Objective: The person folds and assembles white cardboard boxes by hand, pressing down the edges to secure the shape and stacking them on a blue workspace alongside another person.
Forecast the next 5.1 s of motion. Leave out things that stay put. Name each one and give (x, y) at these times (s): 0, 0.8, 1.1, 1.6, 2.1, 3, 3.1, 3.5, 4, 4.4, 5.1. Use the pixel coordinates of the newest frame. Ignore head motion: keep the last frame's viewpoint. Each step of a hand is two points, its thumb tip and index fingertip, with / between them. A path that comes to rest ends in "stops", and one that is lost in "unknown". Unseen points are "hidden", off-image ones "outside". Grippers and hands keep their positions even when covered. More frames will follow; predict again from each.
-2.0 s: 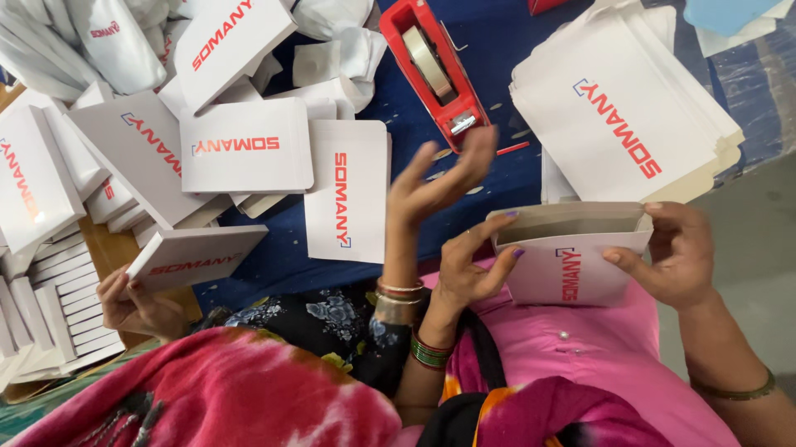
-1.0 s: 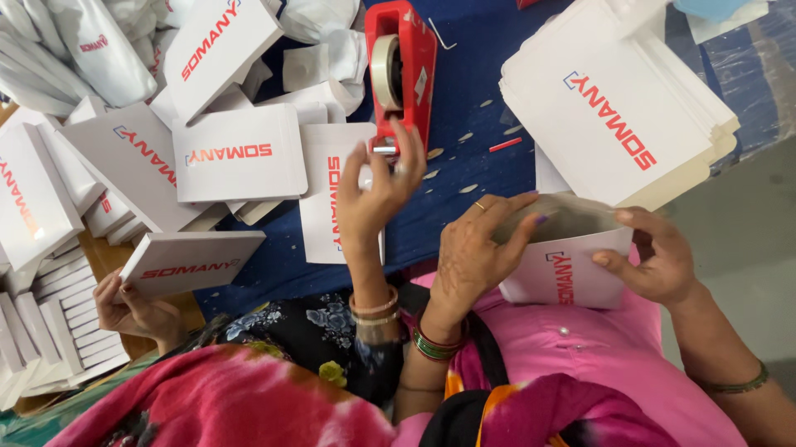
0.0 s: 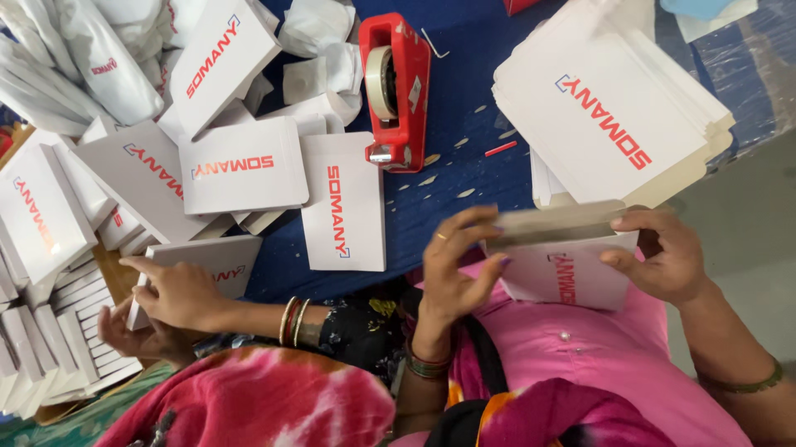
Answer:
white SOMANY cardboard box: (562, 258) (531, 249) (538, 251) (543, 255) (559, 263) (577, 274) (576, 275) (576, 275) (572, 262) (493, 305) (514, 296)
red tape dispenser: (396, 92) (396, 92) (396, 92) (396, 92) (396, 92) (396, 92) (396, 92) (396, 92) (396, 92) (396, 92) (413, 84)
left hand: (508, 254)/(496, 230) (487, 259)/(479, 252) (484, 252)/(477, 238) (485, 256)/(466, 230) (516, 269)/(502, 254) (512, 264)/(529, 248) (517, 267)/(531, 250) (519, 282)/(536, 258) (522, 275)/(509, 259) (461, 351)/(450, 361) (117, 328)/(128, 322)
right hand: (604, 258)/(619, 226) (584, 223)/(591, 206) (595, 209)/(592, 204) (612, 215)/(612, 196) (623, 239)/(618, 221) (643, 243)/(627, 232) (646, 243)/(630, 233) (655, 263)/(637, 246) (637, 241)/(634, 227) (514, 173)/(514, 147) (494, 97)/(474, 73)

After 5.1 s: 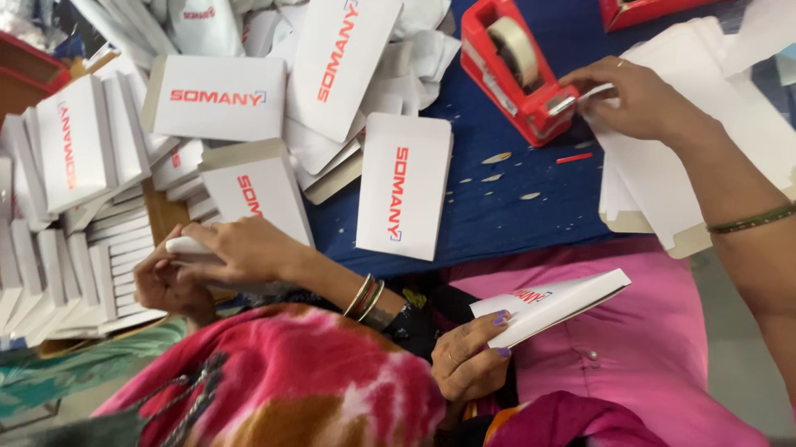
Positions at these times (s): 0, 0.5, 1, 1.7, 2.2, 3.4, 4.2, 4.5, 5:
white SOMANY cardboard box: (550, 304) (550, 294) (549, 291) (579, 230) (613, 228) (578, 209) (437, 75) (426, 43) (426, 43)
white SOMANY cardboard box: (680, 135) (680, 135) (680, 135) (680, 135) (680, 135) (680, 135) (680, 135) (680, 135) (676, 166)
left hand: (157, 249)/(168, 247) (181, 231)/(176, 234) (229, 215)/(230, 206) (487, 263)/(475, 269) (564, 294)/(565, 296) (543, 275)/(544, 232) (522, 308)/(476, 272) (538, 304)/(531, 279) (579, 315)/(590, 297)
right hand: (578, 104)/(563, 78) (531, 81)/(538, 93) (577, 113)/(574, 122) (705, 315)/(707, 306) (631, 268)/(629, 254) (564, 235)/(616, 140) (485, 84)/(500, 71) (583, 154)/(590, 124) (633, 266)/(673, 206)

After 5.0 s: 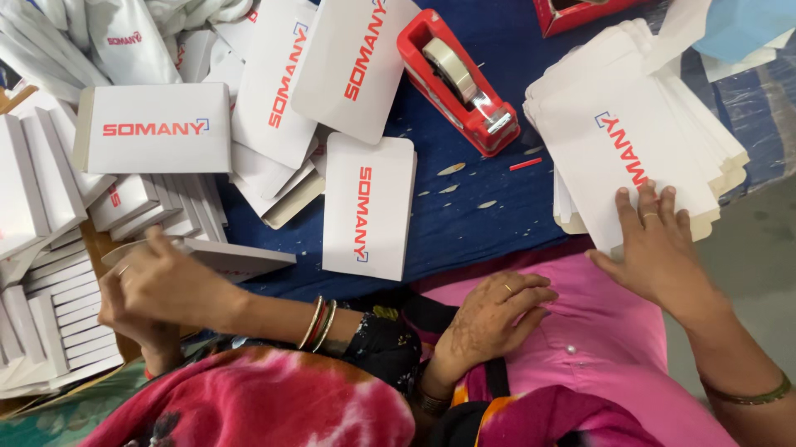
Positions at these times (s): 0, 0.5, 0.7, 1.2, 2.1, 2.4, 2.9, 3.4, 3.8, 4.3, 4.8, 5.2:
white SOMANY cardboard box: (626, 155) (525, 223) (553, 245) (621, 297) (605, 309) (611, 284) (594, 256) (573, 257) (558, 238) (539, 237) (557, 199) (546, 238)
left hand: (544, 314)/(553, 296) (499, 269)/(431, 214) (501, 263)/(490, 235) (547, 300)/(571, 268) (528, 344)/(629, 240) (553, 306)/(613, 213) (546, 250)/(535, 181) (575, 305)/(525, 208) (531, 253)/(531, 241) (514, 254)/(516, 247) (507, 257)/(500, 226) (491, 258)/(485, 229)
right hand: (596, 256)/(627, 194) (630, 272)/(615, 239) (599, 255)/(627, 209) (175, 239)/(164, 206) (180, 244)/(166, 229) (161, 245)/(152, 227) (169, 248)/(156, 233) (179, 257)/(164, 249) (524, 231)/(535, 165) (543, 239)/(546, 218) (559, 258)/(565, 238) (568, 250)/(573, 232)

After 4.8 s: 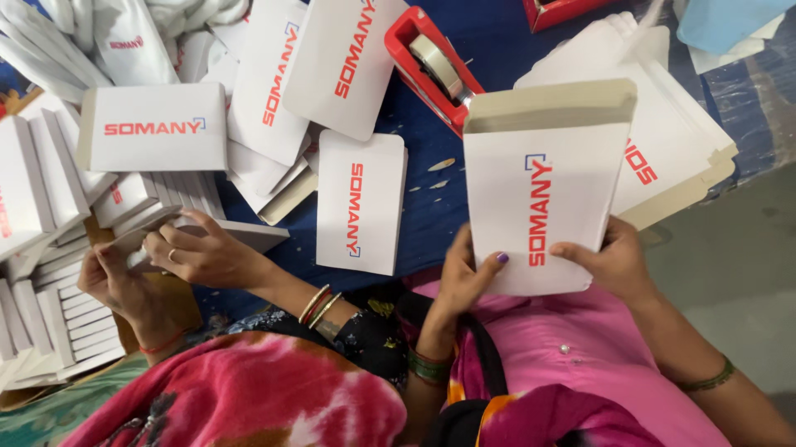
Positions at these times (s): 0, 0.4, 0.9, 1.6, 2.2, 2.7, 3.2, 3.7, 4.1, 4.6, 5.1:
white SOMANY cardboard box: (544, 192) (531, 231) (525, 246) (556, 264) (565, 265) (573, 271) (576, 275) (579, 274) (494, 292) (479, 306) (480, 304)
left hand: (502, 253)/(494, 223) (486, 254)/(479, 227) (483, 236)/(472, 208) (508, 254)/(499, 246) (519, 256)/(518, 237) (532, 254)/(535, 238) (529, 271)/(549, 251) (538, 272)/(544, 260) (462, 319)/(454, 315) (466, 324)/(449, 334) (466, 325)/(451, 331)
right hand: (554, 253)/(560, 234) (563, 245)/(568, 228) (566, 247)/(587, 207) (605, 246)/(619, 232) (629, 245)/(615, 235) (623, 255)/(618, 234) (646, 260)/(626, 248) (627, 271)/(620, 253) (570, 145)/(558, 133) (466, 88)/(477, 55) (518, 132)/(518, 113)

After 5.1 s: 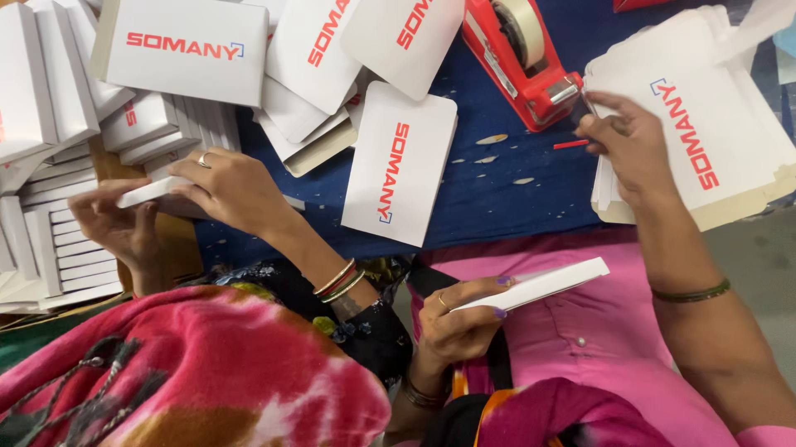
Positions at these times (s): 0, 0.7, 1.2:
white SOMANY cardboard box: (529, 287) (561, 230) (579, 235)
left hand: (506, 306)/(495, 308) (542, 269)/(539, 276) (562, 284)/(560, 282)
right hand: (585, 120)/(587, 101) (618, 307)/(608, 290) (595, 285)/(638, 220)

